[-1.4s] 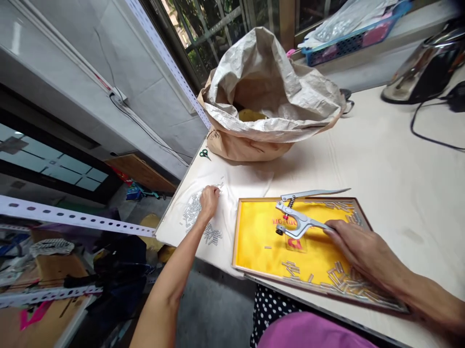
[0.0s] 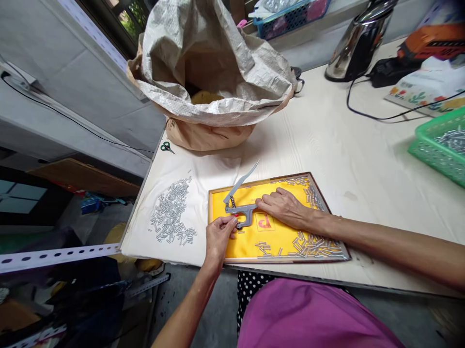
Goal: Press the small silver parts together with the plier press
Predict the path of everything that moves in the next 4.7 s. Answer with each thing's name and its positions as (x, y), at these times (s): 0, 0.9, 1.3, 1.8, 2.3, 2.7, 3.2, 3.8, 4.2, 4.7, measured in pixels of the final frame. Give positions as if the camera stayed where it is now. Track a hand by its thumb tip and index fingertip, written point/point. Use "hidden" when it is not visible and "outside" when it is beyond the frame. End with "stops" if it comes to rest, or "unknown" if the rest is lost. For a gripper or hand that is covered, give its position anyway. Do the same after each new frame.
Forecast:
silver plier press: (245, 209) (245, 207) (245, 207) (245, 206) (254, 208) (258, 204) (253, 223) (254, 222) (253, 225) (253, 211)
left hand: (239, 218)/(235, 219) (242, 217)/(237, 223) (244, 218)/(239, 224) (241, 217)/(239, 223) (256, 210)/(254, 187) (260, 208)/(257, 207) (248, 193)/(251, 186) (188, 182)/(190, 182) (189, 180)/(190, 181) (226, 203)/(226, 199)
right hand: (265, 206)/(263, 208) (265, 205)/(262, 207) (257, 207)/(255, 195) (257, 202)/(246, 179) (260, 209)/(258, 196) (269, 203)/(268, 207) (275, 219)/(273, 222) (279, 220)/(279, 227) (275, 222)/(275, 227) (277, 209)/(276, 214)

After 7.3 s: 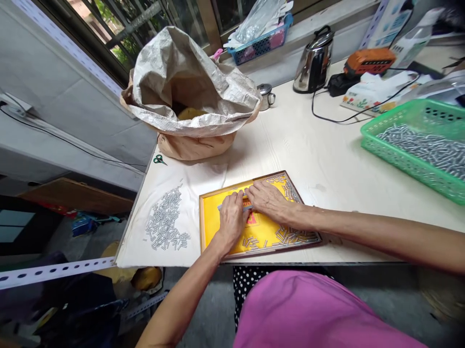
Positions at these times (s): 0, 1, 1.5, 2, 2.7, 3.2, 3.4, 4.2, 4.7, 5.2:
silver plier press: (245, 204) (243, 222) (237, 213) (238, 209) stops
left hand: (246, 208)/(244, 193) (211, 185)/(214, 184) (181, 185)/(184, 188) (225, 209)/(225, 211) (231, 219)/(231, 224) (233, 219)/(232, 225) stops
right hand: (254, 197)/(252, 199) (261, 213)/(261, 219) (255, 207)/(256, 212) (253, 203)/(255, 207) (255, 204)/(254, 208) (256, 204)/(253, 207) (257, 205)/(252, 206) (257, 205)/(252, 206) (256, 203)/(253, 205) (251, 209)/(238, 185)

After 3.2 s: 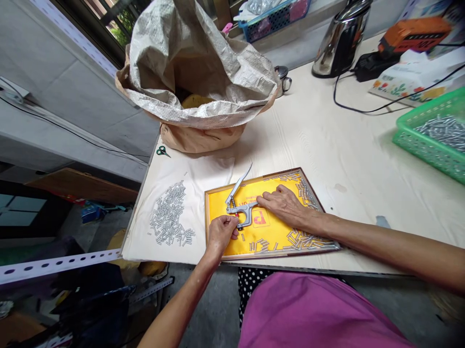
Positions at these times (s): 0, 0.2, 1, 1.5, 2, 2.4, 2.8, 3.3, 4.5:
silver plier press: (244, 207) (245, 207) (246, 209) (246, 207) (245, 207) (246, 206) (245, 206) (252, 206) (253, 215)
left hand: (240, 218)/(238, 223) (240, 218)/(238, 224) (240, 218)/(237, 223) (240, 217)/(238, 223) (242, 217)/(239, 223) (241, 217)/(239, 223) (239, 217)/(239, 224) (254, 209)/(249, 189) (197, 177)/(200, 174)
right hand: (265, 202)/(262, 205) (266, 203)/(260, 204) (266, 204)/(260, 204) (266, 202)/(261, 203) (260, 208)/(246, 181) (257, 200)/(242, 179) (258, 201)/(247, 181) (260, 202)/(256, 194) (277, 212)/(270, 216)

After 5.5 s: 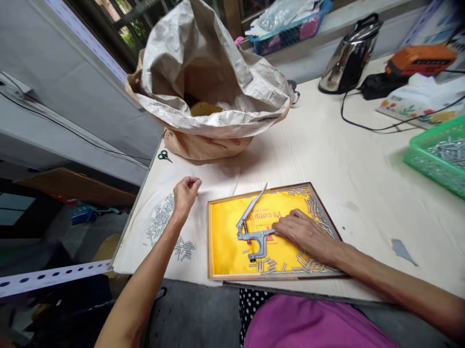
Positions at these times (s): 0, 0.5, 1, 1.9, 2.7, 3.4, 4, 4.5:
silver plier press: (259, 235) (258, 234) (257, 235) (258, 235) (259, 234) (268, 225) (271, 229) (298, 206)
batch of pressed silver parts: (314, 262) (314, 262) (314, 262) (314, 262) (314, 262) (314, 262) (314, 262) (325, 257)
left hand: (201, 183)/(201, 184) (254, 245)/(249, 247) (255, 248)/(249, 251) (255, 247)/(250, 251) (262, 248)/(251, 228) (270, 231)/(267, 216) (242, 208)/(239, 209) (293, 234)/(300, 241)
right hand: (280, 232)/(279, 237) (279, 230)/(274, 232) (281, 231)/(276, 233) (271, 235)/(258, 201) (269, 234)/(270, 217) (274, 226)/(275, 220) (300, 231)/(300, 232) (331, 222)/(322, 215)

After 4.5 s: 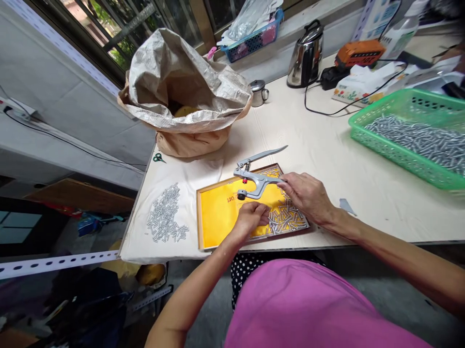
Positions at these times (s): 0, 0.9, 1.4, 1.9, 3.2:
silver plier press: (258, 179) (348, 186) (363, 197) (344, 207) (340, 208)
yellow-lined tray: (248, 209) (237, 209) (255, 167) (283, 100) (373, 56)
batch of pressed silver parts: (285, 217) (286, 211) (332, 169) (424, 83) outside
left hand: (265, 206)/(270, 211) (198, 214)/(197, 219) unknown
right hand: (278, 185)/(278, 185) (372, 205)/(365, 206) (427, 231)/(407, 228) (416, 236)/(403, 231) (409, 232)/(396, 226)

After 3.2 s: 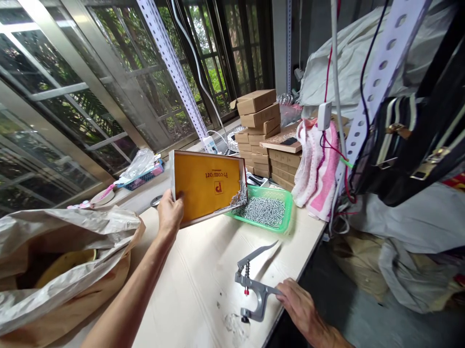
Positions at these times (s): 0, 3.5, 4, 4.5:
silver plier press: (258, 287) outside outside outside
yellow-lined tray: (209, 186) (183, 326) (196, 342) outside
green plastic basket: (263, 208) (249, 207) (255, 220) hidden
right hand: (280, 296)/(275, 293) (268, 210)/(269, 212) unknown

